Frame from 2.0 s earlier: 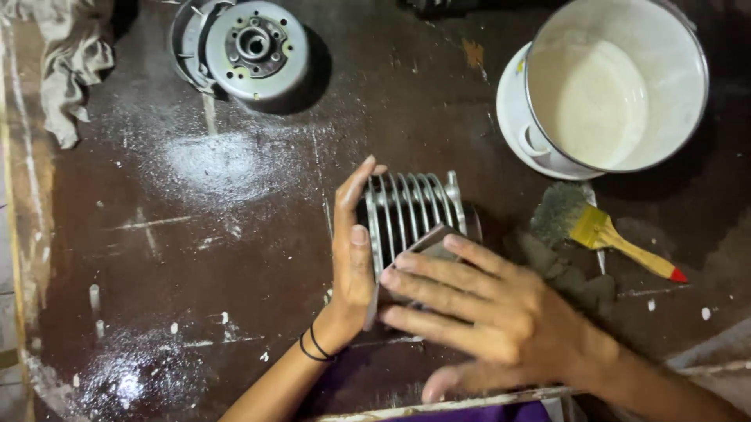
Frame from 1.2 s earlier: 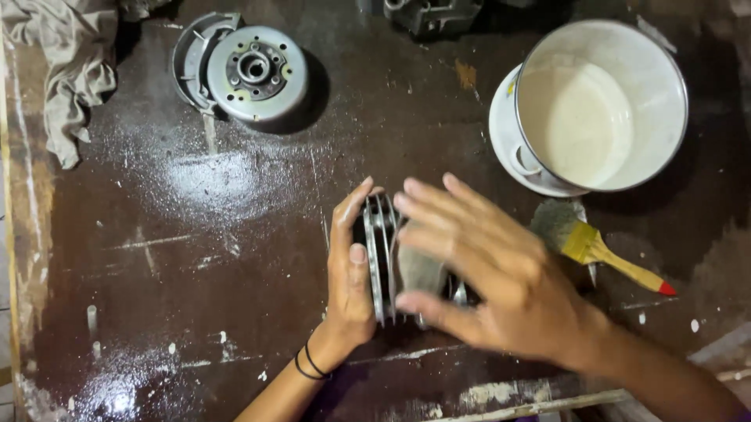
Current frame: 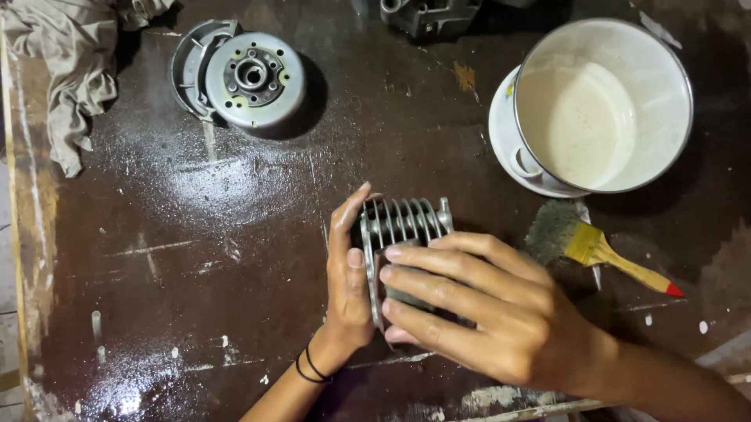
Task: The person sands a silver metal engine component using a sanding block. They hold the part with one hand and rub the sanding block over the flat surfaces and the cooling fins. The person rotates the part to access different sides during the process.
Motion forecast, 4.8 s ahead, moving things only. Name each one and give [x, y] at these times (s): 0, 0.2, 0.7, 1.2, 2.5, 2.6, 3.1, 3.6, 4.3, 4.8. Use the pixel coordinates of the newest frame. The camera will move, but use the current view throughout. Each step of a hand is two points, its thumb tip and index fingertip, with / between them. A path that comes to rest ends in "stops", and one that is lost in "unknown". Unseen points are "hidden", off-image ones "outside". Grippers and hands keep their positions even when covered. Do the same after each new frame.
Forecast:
gray sanding block: [418, 295] [417, 293] [405, 273] [417, 252] [405, 258] [405, 253] [413, 274] [395, 282] [387, 246] [383, 254]
left hand: [352, 254]/[365, 190] [351, 254]/[367, 192] [353, 252]/[365, 191] [354, 253]/[367, 192] [353, 255]/[364, 194] [353, 253]/[362, 194] [352, 260]/[365, 193] [388, 268]/[364, 194] [348, 273]/[366, 197] [352, 275]/[368, 198]
right hand: [394, 338]/[391, 301] [404, 322]/[392, 300] [402, 317]/[384, 239] [418, 315]/[405, 196] [427, 293]/[388, 231] [427, 276]/[381, 224] [409, 319]/[380, 266] [402, 330]/[359, 308] [397, 357]/[350, 257] [397, 362]/[346, 267]

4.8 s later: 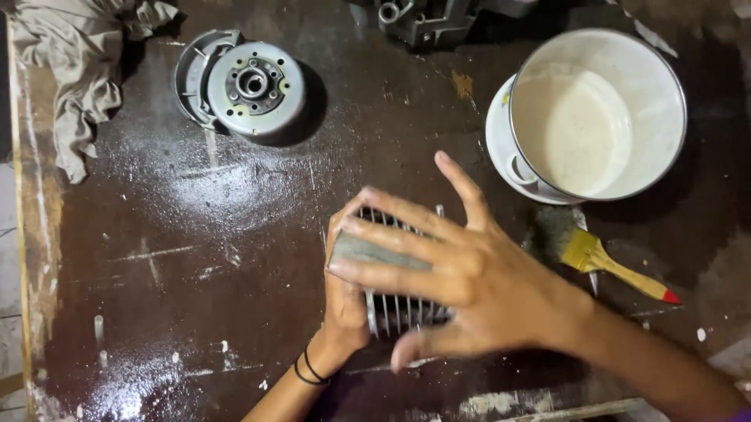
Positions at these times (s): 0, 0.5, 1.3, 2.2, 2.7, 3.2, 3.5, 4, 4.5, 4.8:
gray sanding block: [380, 258] [382, 257] [398, 305] hidden hidden [402, 304] [404, 303] [392, 267] [387, 262] [388, 252]
left hand: [350, 279]/[367, 204] [344, 281]/[360, 199] [361, 257]/[367, 203] [393, 263]/[361, 199] [350, 256]/[365, 202] [354, 251]/[365, 201] [362, 252]/[364, 200] [362, 284]/[375, 208] [347, 287]/[374, 211] [345, 275]/[367, 204]
right hand: [393, 365]/[344, 271] [405, 364]/[347, 273] [395, 410]/[370, 336] [377, 406]/[370, 331] [375, 401]/[379, 351] [370, 405]/[375, 329] [364, 393]/[372, 329] [394, 377]/[351, 273] [395, 380]/[345, 272] [390, 361]/[346, 254]

